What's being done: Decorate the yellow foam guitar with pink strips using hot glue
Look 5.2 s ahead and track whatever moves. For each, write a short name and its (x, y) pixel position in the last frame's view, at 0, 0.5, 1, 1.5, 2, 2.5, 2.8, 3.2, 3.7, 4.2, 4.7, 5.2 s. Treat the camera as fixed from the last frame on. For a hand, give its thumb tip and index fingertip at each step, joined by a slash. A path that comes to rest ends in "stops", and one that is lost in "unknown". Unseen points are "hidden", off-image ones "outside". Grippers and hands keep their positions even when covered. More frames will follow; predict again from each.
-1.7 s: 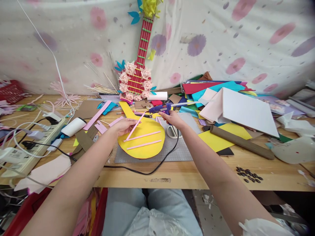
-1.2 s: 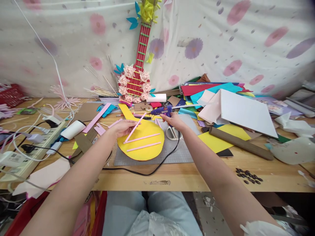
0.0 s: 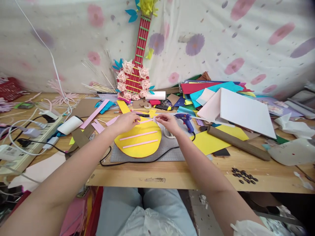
yellow foam guitar: (138, 136) (138, 136) (138, 136) (138, 136) (138, 136) (138, 136) (138, 136) (137, 136) (138, 131) (140, 121) stops
long pink strip: (141, 122) (138, 122) (135, 126) (135, 128) (135, 129) (136, 129) (136, 129) (136, 129) (137, 126) (141, 118) stops
left hand: (138, 122)/(140, 122) (131, 116)/(133, 116) (118, 125)/(118, 126) (116, 130)/(116, 129) (117, 131)/(116, 131) (120, 133)/(118, 132) (120, 133)/(118, 133) (115, 129)/(115, 128) (121, 125)/(119, 121) (122, 110)/(118, 106) (118, 118)/(120, 116) (123, 121)/(123, 120)
right hand: (156, 120)/(157, 119) (152, 121)/(153, 122) (152, 124)/(153, 125) (151, 125)/(153, 126) (150, 125)/(152, 126) (151, 125)/(151, 125) (154, 118)/(152, 122) (161, 116)/(155, 120) (159, 117)/(158, 117) (160, 114)/(160, 111) (161, 115)/(162, 115) (157, 120)/(157, 118)

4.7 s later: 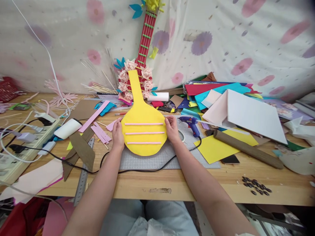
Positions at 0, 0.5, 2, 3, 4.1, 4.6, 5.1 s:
yellow foam guitar: (144, 127) (143, 127) (143, 128) (142, 129) (142, 130) (122, 134) (129, 137)
long pink strip: (144, 124) (143, 124) (143, 125) (142, 125) (143, 126) (121, 130) (128, 133)
left hand: (119, 121)/(121, 119) (125, 125)/(125, 123) (127, 123)/(125, 117) (128, 124)/(124, 117) (134, 127)/(123, 119) (104, 120)/(106, 121) (113, 125)/(114, 124)
right hand: (166, 118)/(166, 118) (161, 124)/(161, 122) (159, 122)/(163, 115) (159, 122)/(162, 116) (150, 124)/(159, 113) (158, 121)/(158, 122) (162, 128)/(164, 130)

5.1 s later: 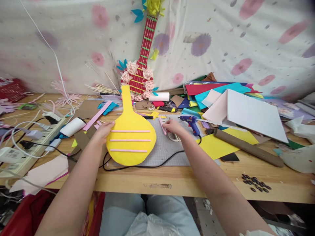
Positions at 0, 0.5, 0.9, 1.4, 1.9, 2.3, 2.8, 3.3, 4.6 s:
yellow foam guitar: (130, 136) (139, 139) stops
blue hot glue gun: (190, 121) (190, 121) (190, 121) (190, 121) (190, 121) (190, 121) (190, 121) (190, 120) (157, 121)
long pink strip: (130, 131) (140, 134) stops
shorter pink strip: (163, 127) (142, 127) (138, 126) (137, 125) (136, 125) (138, 124) (129, 105) (139, 119) (137, 119)
left hand: (115, 123)/(117, 123) (124, 118)/(126, 121) (122, 118)/(125, 122) (122, 119)/(125, 122) (118, 120)/(124, 123) (136, 124)/(138, 123) (130, 109)/(131, 113) (142, 118)/(142, 119) (137, 117)/(139, 117)
right hand: (163, 126)/(164, 129) (153, 128)/(153, 129) (148, 127)/(149, 127) (148, 126)/(149, 126) (145, 125)/(146, 126) (146, 124)/(146, 126) (172, 123)/(174, 127) (187, 127)/(192, 127) (157, 127)/(162, 130)

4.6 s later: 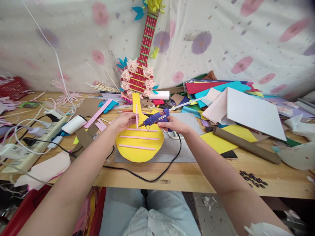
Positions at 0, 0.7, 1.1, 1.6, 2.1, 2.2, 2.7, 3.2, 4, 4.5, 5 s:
blue hot glue gun: (157, 118) (157, 118) (156, 118) (155, 115) (158, 113) (158, 113) (161, 110) (163, 108) (165, 108) (162, 110) (192, 113)
shorter pink strip: (137, 117) (137, 117) (137, 117) (138, 118) (139, 121) (139, 121) (140, 123) (140, 125) (140, 125) (139, 125) (132, 107)
left hand: (137, 115)/(139, 115) (137, 115)/(139, 114) (137, 115)/(140, 115) (139, 115)/(140, 115) (141, 118)/(143, 119) (141, 119)/(142, 120) (142, 121)/(144, 121) (143, 122)/(144, 122) (143, 123)/(144, 123) (142, 122)/(143, 122) (134, 106)/(135, 106)
right hand: (157, 124)/(162, 127) (157, 124)/(163, 127) (156, 124)/(162, 127) (155, 122)/(161, 124) (157, 120)/(162, 121) (157, 119)/(163, 120) (158, 116)/(165, 117) (160, 114)/(167, 115) (162, 113)/(168, 116) (160, 116)/(166, 118) (186, 115)/(189, 118)

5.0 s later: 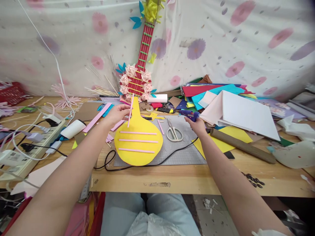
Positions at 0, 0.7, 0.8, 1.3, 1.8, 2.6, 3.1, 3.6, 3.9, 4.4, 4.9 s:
shorter pink strip: (131, 111) (141, 117) (143, 123) (141, 124) (137, 124) (135, 127) (136, 128) (135, 127) (135, 126) stops
left hand: (133, 110)/(134, 110) (139, 122)/(141, 123) (139, 123)/(141, 125) (137, 124)/(139, 126) (118, 117)/(121, 118) (116, 119)/(120, 120) (119, 120)/(121, 121) (122, 125)/(121, 124) (124, 126)/(122, 125) (123, 124)/(121, 124) (127, 125)/(126, 125)
right hand: (184, 117)/(187, 121) (172, 125)/(175, 126) (161, 122)/(163, 123) (151, 123)/(150, 124) (152, 124)/(152, 125) (150, 124)/(149, 125) (150, 123)/(149, 125) (149, 123)/(148, 125) (148, 123)/(148, 125) (152, 121)/(151, 121) (150, 122)/(150, 124)

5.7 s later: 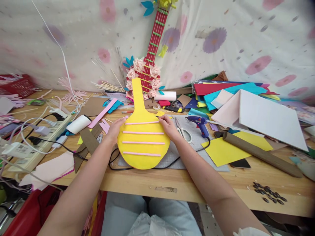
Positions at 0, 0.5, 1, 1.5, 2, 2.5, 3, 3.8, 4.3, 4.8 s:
left hand: (127, 119)/(128, 119) (123, 117)/(127, 118) (128, 119)/(129, 118) (131, 122)/(130, 120) (133, 123)/(131, 120) (134, 123)/(131, 121) (133, 123)/(130, 121) (130, 122)/(129, 121) (127, 119)/(129, 119) (127, 124)/(128, 127)
right hand: (160, 119)/(158, 121) (161, 119)/(161, 120) (166, 116)/(165, 120) (164, 116)/(163, 121) (160, 122)/(162, 121) (160, 122)/(162, 121) (158, 124)/(161, 121) (159, 123)/(161, 120) (160, 120)/(161, 120) (164, 118)/(162, 121)

